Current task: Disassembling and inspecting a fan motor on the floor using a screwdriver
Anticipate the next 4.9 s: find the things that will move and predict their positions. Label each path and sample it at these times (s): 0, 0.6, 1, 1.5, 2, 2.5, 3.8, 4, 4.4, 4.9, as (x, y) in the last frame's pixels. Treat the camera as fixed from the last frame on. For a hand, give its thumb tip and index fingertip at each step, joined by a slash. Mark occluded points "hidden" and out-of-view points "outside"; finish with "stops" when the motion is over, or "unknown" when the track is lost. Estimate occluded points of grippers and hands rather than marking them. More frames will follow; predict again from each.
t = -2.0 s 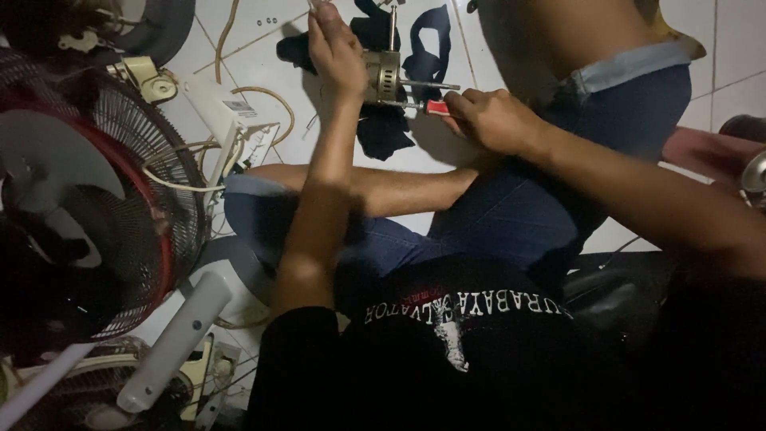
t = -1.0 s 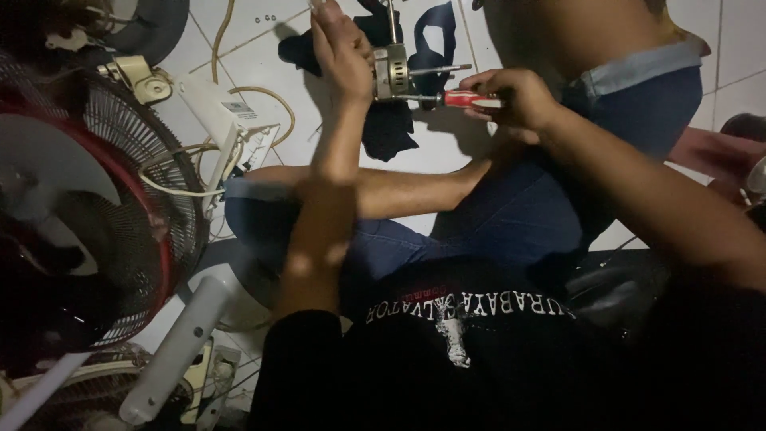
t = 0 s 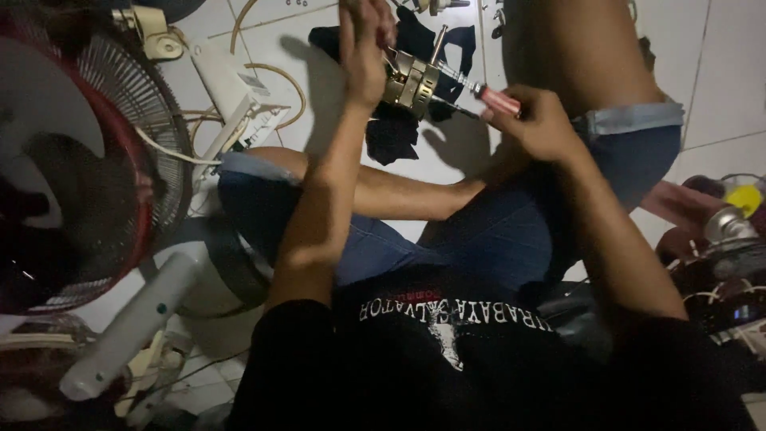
metal fan motor: (410, 84) (394, 55) (395, 49) (394, 51) (391, 49) (394, 42) (389, 36) (386, 47) (383, 85) (386, 135)
red-handled screwdriver: (485, 93) (419, 33) (419, 23) (416, 26) (416, 24) (422, 20) (414, 5) (405, 17) (393, 35) (386, 36)
clear-handled screwdriver: (365, 14) (318, 95) (314, 89) (331, 73) (334, 72) (338, 82) (370, 97) (371, 111) (379, 131) (365, 133)
left hand: (365, 18)/(380, 13) (329, 92)/(323, 81) (325, 85)/(312, 76) (333, 59)/(335, 67) (333, 61)/(344, 66) (353, 66)/(343, 91) (373, 101)/(375, 104) (377, 114)/(377, 120) (382, 130)/(384, 138) (368, 135)/(372, 139)
right hand: (488, 120)/(491, 107) (405, 88)/(419, 36) (405, 81)/(430, 40) (401, 83)/(424, 43) (400, 84)/(416, 38) (403, 76)/(426, 32) (417, 62)/(418, 13) (419, 70)/(415, 35) (407, 91)/(419, 69) (399, 76)/(398, 63)

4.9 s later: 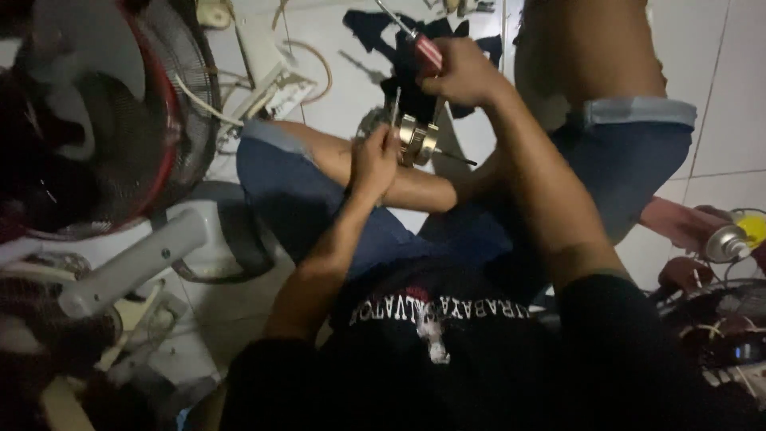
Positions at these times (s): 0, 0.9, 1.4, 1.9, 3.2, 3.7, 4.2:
metal fan motor: (409, 138) (410, 129) (413, 133) (411, 131) (413, 90) (413, 89) (407, 99)
red-handled screwdriver: (424, 47) (441, 116) (478, 113) (474, 139) stops
left hand: (393, 135)/(396, 140) (378, 122)/(386, 137) (380, 124)/(387, 139) (383, 124)/(391, 138) (403, 135)/(403, 143) stops
right hand: (428, 85)/(429, 74) (412, 158)/(445, 120) (491, 122)/(494, 121) (400, 158)/(439, 115) (425, 114)/(438, 77) (424, 117)/(436, 78) (418, 130)/(442, 70)

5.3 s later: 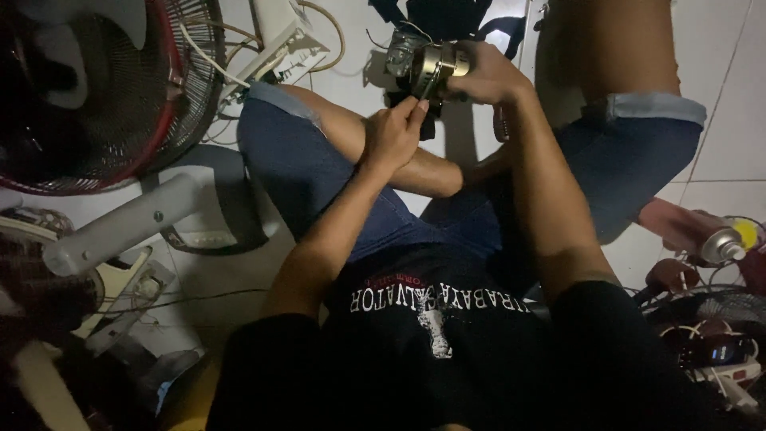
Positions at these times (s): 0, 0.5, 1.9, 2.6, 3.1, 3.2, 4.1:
red-handled screwdriver: (500, 120) (500, 120) (500, 120) hidden hidden hidden (518, 78)
clear-handled screwdriver: (413, 113) (404, 130) (402, 97) (404, 94) (405, 92) (406, 93) (409, 98)
left hand: (423, 105)/(415, 119) (418, 104)/(418, 127) (402, 96)/(400, 115) (403, 96)/(399, 107) (404, 94)/(401, 100) (405, 95)/(402, 101) (410, 102)/(401, 107)
right hand: (450, 92)/(454, 48) (451, 99)/(451, 57) (450, 91)/(450, 43) (436, 91)/(447, 36) (436, 95)/(457, 33) (438, 93)/(445, 37) (520, 95)/(528, 94)

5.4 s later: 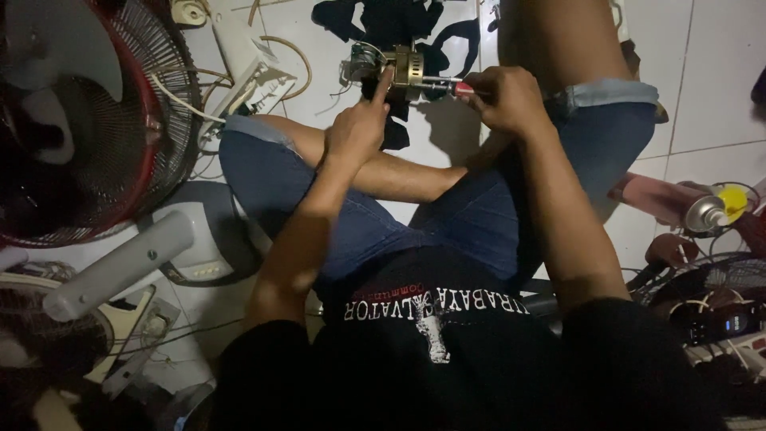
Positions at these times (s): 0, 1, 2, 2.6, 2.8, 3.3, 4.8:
left hand: (384, 107)/(386, 66) (407, 102)/(400, 44) (404, 96)/(400, 47) (406, 99)/(407, 48) (405, 98)/(404, 49) (404, 99)/(405, 48) (392, 123)/(375, 57)
right hand: (469, 101)/(470, 84) (467, 96)/(471, 79) (469, 103)/(463, 82) (495, 68)/(487, 62) (494, 72)/(487, 92) (485, 79)/(474, 87) (490, 85)/(485, 88)

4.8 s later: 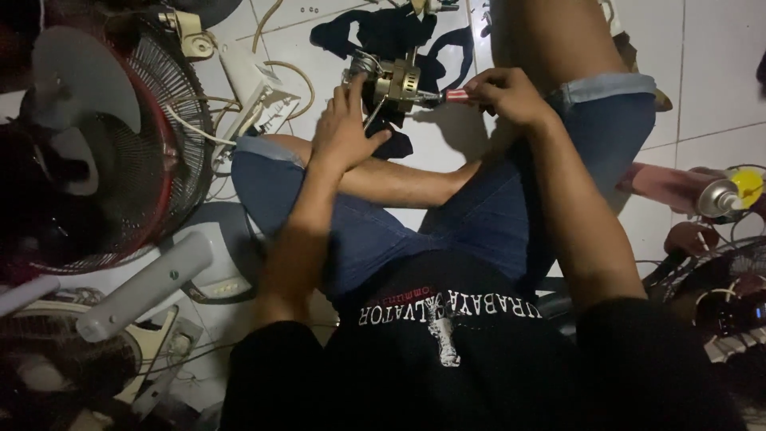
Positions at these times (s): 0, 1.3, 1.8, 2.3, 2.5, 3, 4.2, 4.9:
metal fan motor: (395, 84) (394, 73) (394, 73) (422, 83) (423, 88) (423, 88) (427, 22) (424, 62)
red-handled screwdriver: (454, 96) (450, 98) (449, 100) (466, 96) (497, 72) (482, 95) (473, 133) (473, 133)
clear-handled screwdriver: (365, 126) (373, 106) (373, 104) (365, 116) (359, 125) (360, 129) hidden hidden
black cloth: (385, 43) (385, 43) (385, 43) (385, 43) (385, 43) (385, 43) (372, 79) (382, 46)
left hand: (383, 133)/(359, 73) (379, 101)/(376, 117) (377, 100)/(375, 115) (373, 109)/(369, 122) (374, 113)/(369, 124) (369, 107)/(378, 121) (378, 131)/(377, 133) (380, 75)/(372, 52)
right hand: (473, 88)/(469, 91) (461, 102)/(463, 101) (459, 105)/(456, 101) (477, 104)/(477, 96) (489, 91)/(497, 90) (483, 113)/(488, 112) (455, 43)/(449, 68) (455, 76)/(465, 105)

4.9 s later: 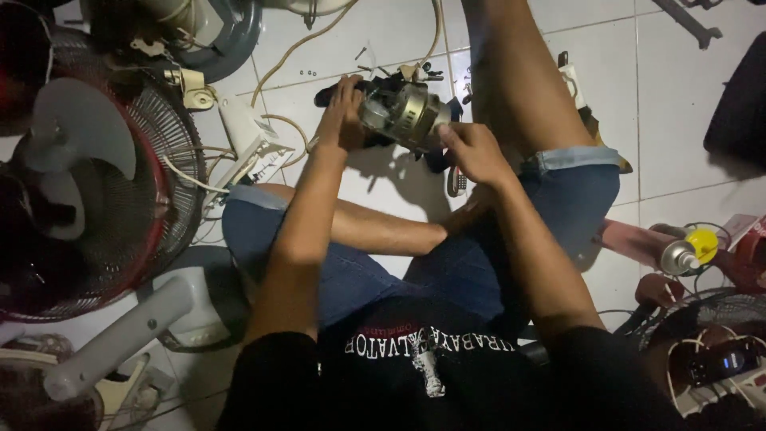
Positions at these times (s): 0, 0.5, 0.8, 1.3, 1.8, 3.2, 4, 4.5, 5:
metal fan motor: (409, 115) (402, 129) (383, 137) (373, 138) (375, 140) (378, 147) stops
clear-handled screwdriver: hidden hidden (295, 129) (326, 142) (332, 133) hidden (346, 50) (350, 38) (365, 49)
black cloth: (371, 98) (389, 146) (392, 113) stops
left hand: (368, 122)/(361, 102) (377, 164)/(363, 134) (316, 127)/(304, 131) (326, 131)/(337, 129) (333, 126)/(339, 116) (327, 135)/(333, 126) (356, 53)/(359, 43) (358, 37)/(365, 34) (376, 58)/(365, 32)
right hand: (437, 128)/(446, 153) (429, 134)/(439, 154) (401, 143)/(415, 153) (391, 142)/(412, 159) (391, 145)/(410, 134) (383, 170)/(397, 126) (392, 165)/(393, 118) (394, 172)/(395, 124) (393, 163)/(393, 119)

